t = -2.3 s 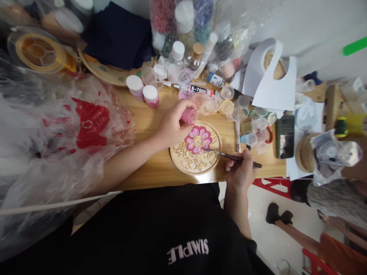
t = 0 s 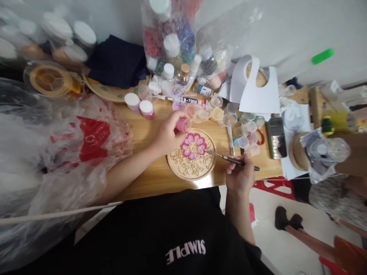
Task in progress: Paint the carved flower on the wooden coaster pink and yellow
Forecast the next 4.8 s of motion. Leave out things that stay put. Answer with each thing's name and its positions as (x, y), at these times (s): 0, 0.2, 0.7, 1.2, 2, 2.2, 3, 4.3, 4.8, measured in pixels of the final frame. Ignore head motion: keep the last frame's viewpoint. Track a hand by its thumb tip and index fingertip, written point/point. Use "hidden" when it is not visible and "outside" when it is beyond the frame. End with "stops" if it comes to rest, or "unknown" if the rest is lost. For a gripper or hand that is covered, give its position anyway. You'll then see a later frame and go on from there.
palette knife with dark handle: (233, 160) (234, 154) (214, 136) (215, 133) (234, 167) (230, 167) (225, 171) stops
right hand: (246, 151)/(237, 161) (251, 146)/(237, 154) (213, 130)/(207, 139) (226, 124)/(218, 132) (243, 162)/(233, 166) (238, 161)/(230, 166) (224, 168)/(221, 171) stops

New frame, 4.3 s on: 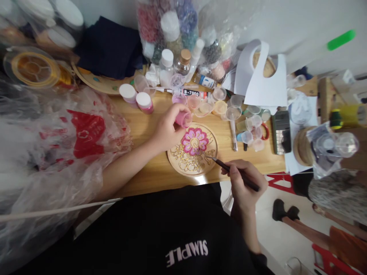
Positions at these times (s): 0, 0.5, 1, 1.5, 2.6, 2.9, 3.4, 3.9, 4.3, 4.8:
small plastic cup of pink paint: (183, 118) (183, 118) (184, 119) (184, 119) (184, 119) (183, 119) (184, 121) (190, 128) (202, 129) (179, 117)
palette knife with dark handle: (228, 168) (227, 167) (228, 167) (229, 169) (240, 167) (240, 156) (221, 132) (227, 131) (247, 134) (242, 155)
left hand: (182, 124)/(188, 116) (182, 124)/(189, 116) (182, 125)/(188, 116) (183, 124)/(189, 116) (182, 124)/(189, 116) (182, 124)/(189, 116) (184, 125)/(192, 118) (187, 129)/(198, 124) (205, 134)/(211, 125) (185, 122)/(180, 111)
right hand: (229, 164)/(224, 168) (229, 164)/(225, 168) (229, 165)/(225, 167) (230, 165)/(226, 169) (245, 165)/(242, 167) (253, 153)/(246, 158) (226, 123)/(215, 135) (241, 111)/(226, 129) (281, 117)/(250, 133) (262, 142)/(245, 153)

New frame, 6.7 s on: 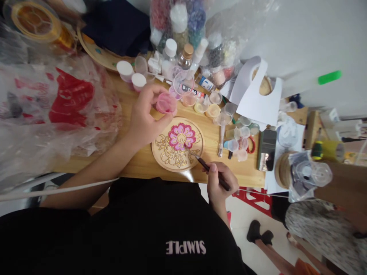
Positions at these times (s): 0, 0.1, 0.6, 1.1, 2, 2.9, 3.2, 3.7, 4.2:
palette knife with dark handle: (207, 167) (207, 167) (207, 167) (208, 166) (211, 159) stops
right hand: (211, 164)/(205, 169) (211, 165)/(205, 169) (210, 164)/(205, 170) (212, 162)/(206, 167) (217, 154)/(211, 161) (225, 152)/(215, 161) stops

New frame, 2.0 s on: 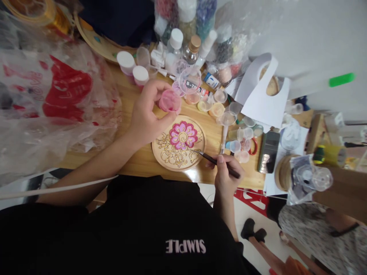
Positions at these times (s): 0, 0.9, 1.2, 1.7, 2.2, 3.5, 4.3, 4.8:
right hand: (219, 155)/(212, 162) (227, 153)/(216, 162) (226, 153)/(214, 161) stops

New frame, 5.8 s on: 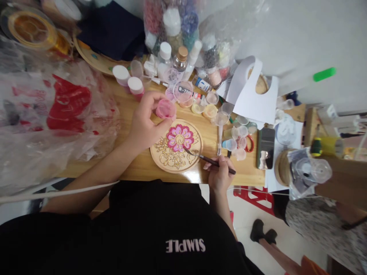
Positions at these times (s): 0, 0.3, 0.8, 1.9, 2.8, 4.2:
small plastic cup of pink paint: (166, 110) (166, 110) (169, 116) (176, 123) (174, 120) (165, 113)
palette knife with dark handle: (209, 160) (210, 161) (223, 156) (225, 149) (225, 149) (210, 168)
left hand: (173, 117)/(169, 104) (171, 118)/(168, 104) (174, 123)/(176, 114) (185, 131)/(186, 121) (180, 126)/(178, 119) (167, 120)/(169, 110)
right hand: (221, 153)/(213, 162) (221, 153)/(214, 163) (244, 153)/(226, 156) (214, 148)/(211, 144) (233, 147)/(228, 149) (207, 168)/(204, 166)

